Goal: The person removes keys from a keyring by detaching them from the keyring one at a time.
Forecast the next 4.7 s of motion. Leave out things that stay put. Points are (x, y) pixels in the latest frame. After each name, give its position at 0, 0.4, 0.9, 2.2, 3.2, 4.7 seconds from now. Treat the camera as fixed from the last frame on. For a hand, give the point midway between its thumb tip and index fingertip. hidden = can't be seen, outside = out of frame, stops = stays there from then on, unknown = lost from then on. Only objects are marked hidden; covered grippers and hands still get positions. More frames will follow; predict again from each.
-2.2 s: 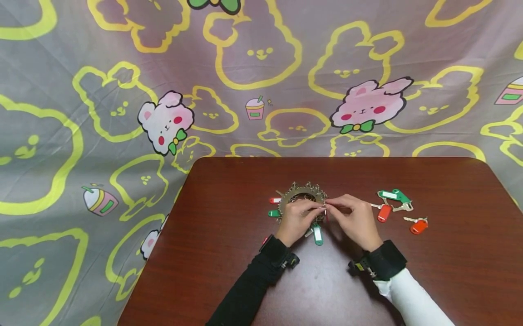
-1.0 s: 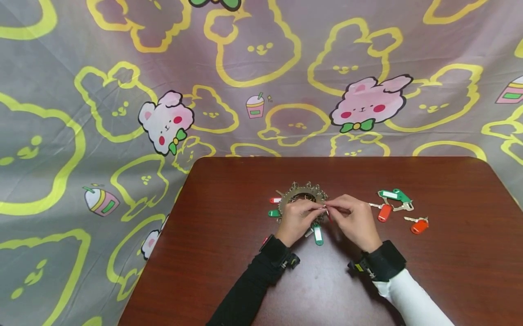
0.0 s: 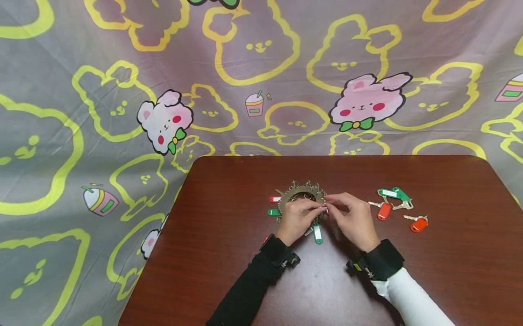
right hand: (326, 203) (326, 202) (327, 204) (327, 204) (328, 206) (322, 213)

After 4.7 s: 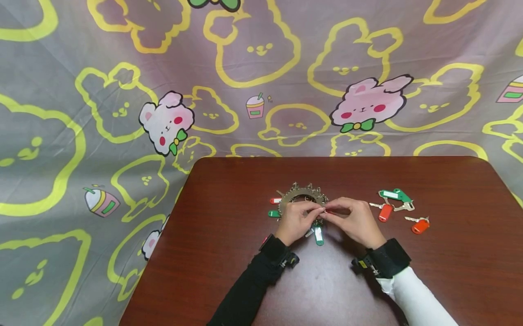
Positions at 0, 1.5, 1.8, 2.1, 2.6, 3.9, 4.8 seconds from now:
key with red tag: hidden (345, 211) (375, 208) (382, 204) stops
key with green tag: (319, 235) (319, 235) (319, 235) (319, 235) (320, 238) (346, 209) (329, 214)
right hand: (323, 214) (348, 202) (379, 200) (369, 204) (315, 231) (331, 211) (329, 209)

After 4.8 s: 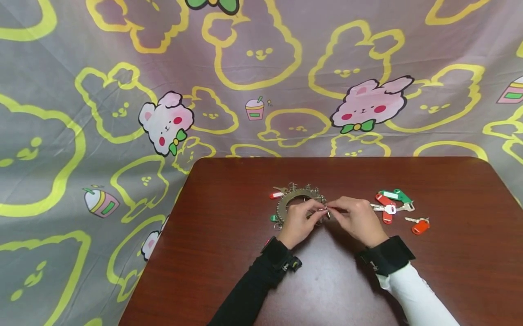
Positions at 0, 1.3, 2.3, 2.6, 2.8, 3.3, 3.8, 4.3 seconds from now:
key with green tag: (329, 215) (330, 217) (328, 218) hidden hidden hidden hidden (359, 198)
right hand: (329, 210) (332, 210) (324, 215) (323, 215) (323, 214) (323, 214) (323, 214) (364, 198)

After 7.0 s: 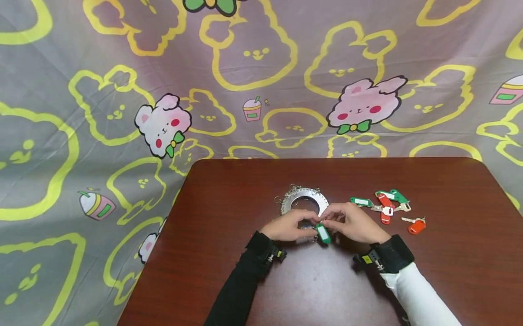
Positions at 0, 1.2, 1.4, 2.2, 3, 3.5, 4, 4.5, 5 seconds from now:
key with green tag: (324, 234) (328, 224) (322, 228) (325, 213) (314, 223) (320, 222) (320, 220) (321, 222) (318, 224)
left hand: (320, 229) (318, 221) (318, 219) (317, 216) (318, 214) stops
right hand: (321, 224) (323, 220) (320, 217) (320, 215) (317, 217) (318, 213) (321, 210) stops

